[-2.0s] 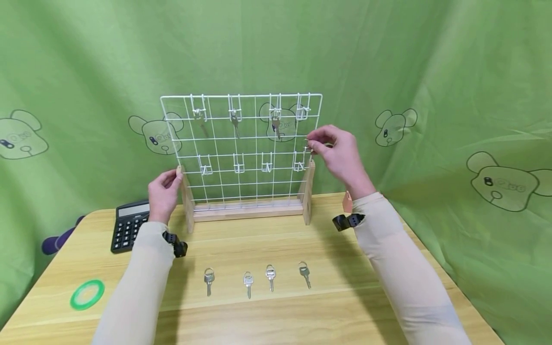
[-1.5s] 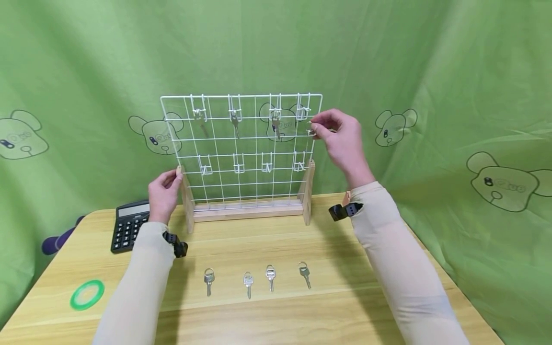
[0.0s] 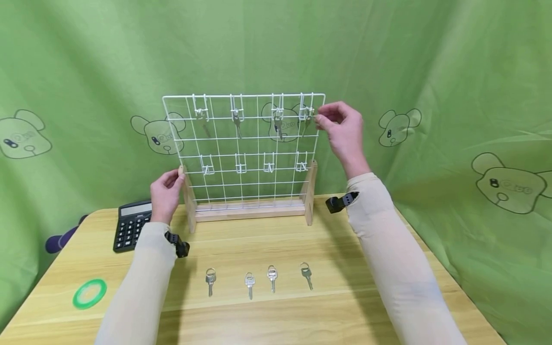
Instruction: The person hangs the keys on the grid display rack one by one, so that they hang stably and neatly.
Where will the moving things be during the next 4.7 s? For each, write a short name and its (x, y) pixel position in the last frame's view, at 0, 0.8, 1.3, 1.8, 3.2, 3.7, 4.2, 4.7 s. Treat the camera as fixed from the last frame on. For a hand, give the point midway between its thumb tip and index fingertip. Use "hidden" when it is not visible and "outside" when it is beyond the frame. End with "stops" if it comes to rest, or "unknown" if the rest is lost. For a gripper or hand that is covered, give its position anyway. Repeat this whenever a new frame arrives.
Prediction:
right hand: (330, 115) (314, 176) (286, 211) (261, 233) (224, 269) (224, 272) (226, 267) (227, 260)

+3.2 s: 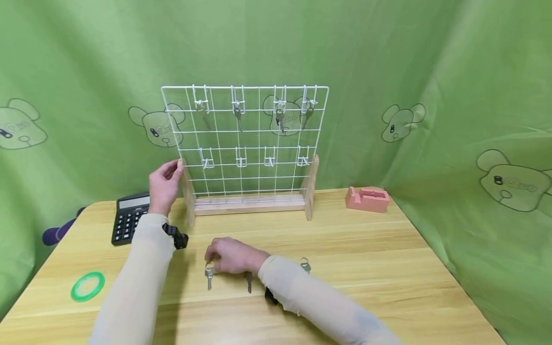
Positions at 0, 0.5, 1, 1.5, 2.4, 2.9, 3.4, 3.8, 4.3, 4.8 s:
metal key with ring: (209, 275) (209, 275) (210, 275) (213, 269) (212, 236) (211, 222) (206, 209) (206, 199) (206, 184) (207, 174)
right hand: (224, 264) (224, 267) (226, 262) (227, 255) (225, 228) (225, 213) (221, 199) (221, 188) (221, 175) (224, 168)

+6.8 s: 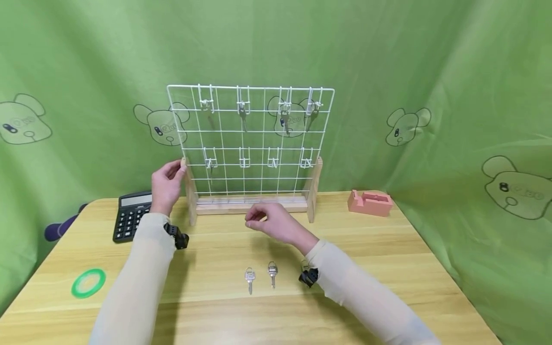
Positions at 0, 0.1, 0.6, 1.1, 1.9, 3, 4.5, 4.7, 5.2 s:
metal key with ring: (249, 280) (249, 280) (249, 280) (249, 280) (249, 280) (247, 263) (245, 226) (246, 218) (246, 207)
right hand: (260, 222) (262, 232) (265, 255) (263, 267) (262, 269) (260, 255) (260, 218) (261, 212) (261, 199)

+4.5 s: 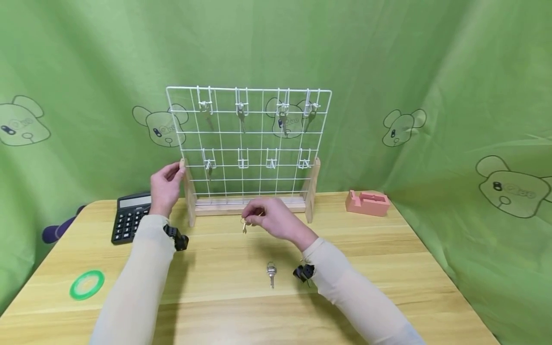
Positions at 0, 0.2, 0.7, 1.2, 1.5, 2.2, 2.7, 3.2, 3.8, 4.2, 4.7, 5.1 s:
metal key with ring: (244, 226) (245, 219) (245, 207) (245, 192) (245, 184) (245, 174) stops
right hand: (259, 218) (260, 212) (260, 199) (258, 183) (259, 176) (260, 167) (262, 173) (271, 195) (286, 234) (286, 252) (283, 263) (284, 265)

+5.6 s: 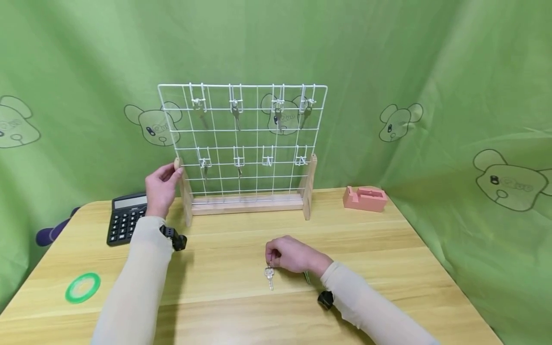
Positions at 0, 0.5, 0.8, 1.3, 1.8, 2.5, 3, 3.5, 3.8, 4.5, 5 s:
metal key with ring: (269, 275) (272, 266) (273, 256) (274, 246) (273, 229) (273, 203) (272, 188) (273, 178) (273, 174) (268, 170) (268, 170)
right hand: (284, 261) (285, 253) (286, 246) (288, 234) (288, 217) (288, 194) (287, 176) (287, 167) (286, 165) (293, 175) (304, 202)

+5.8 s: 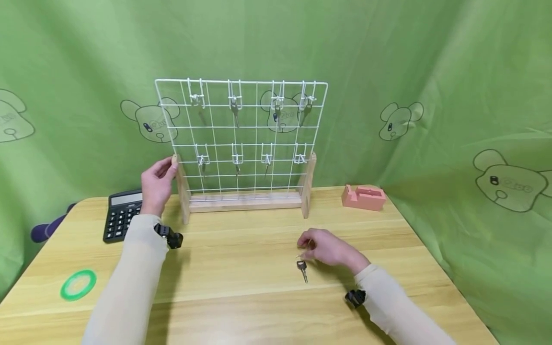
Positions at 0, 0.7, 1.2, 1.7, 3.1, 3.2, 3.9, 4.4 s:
metal key with ring: (302, 268) (301, 267) (302, 268) (300, 265) (297, 237) (296, 235) (300, 215) (304, 199)
right hand: (313, 249) (312, 258) (311, 257) (310, 253) (312, 226) (312, 224) (315, 207) (321, 188)

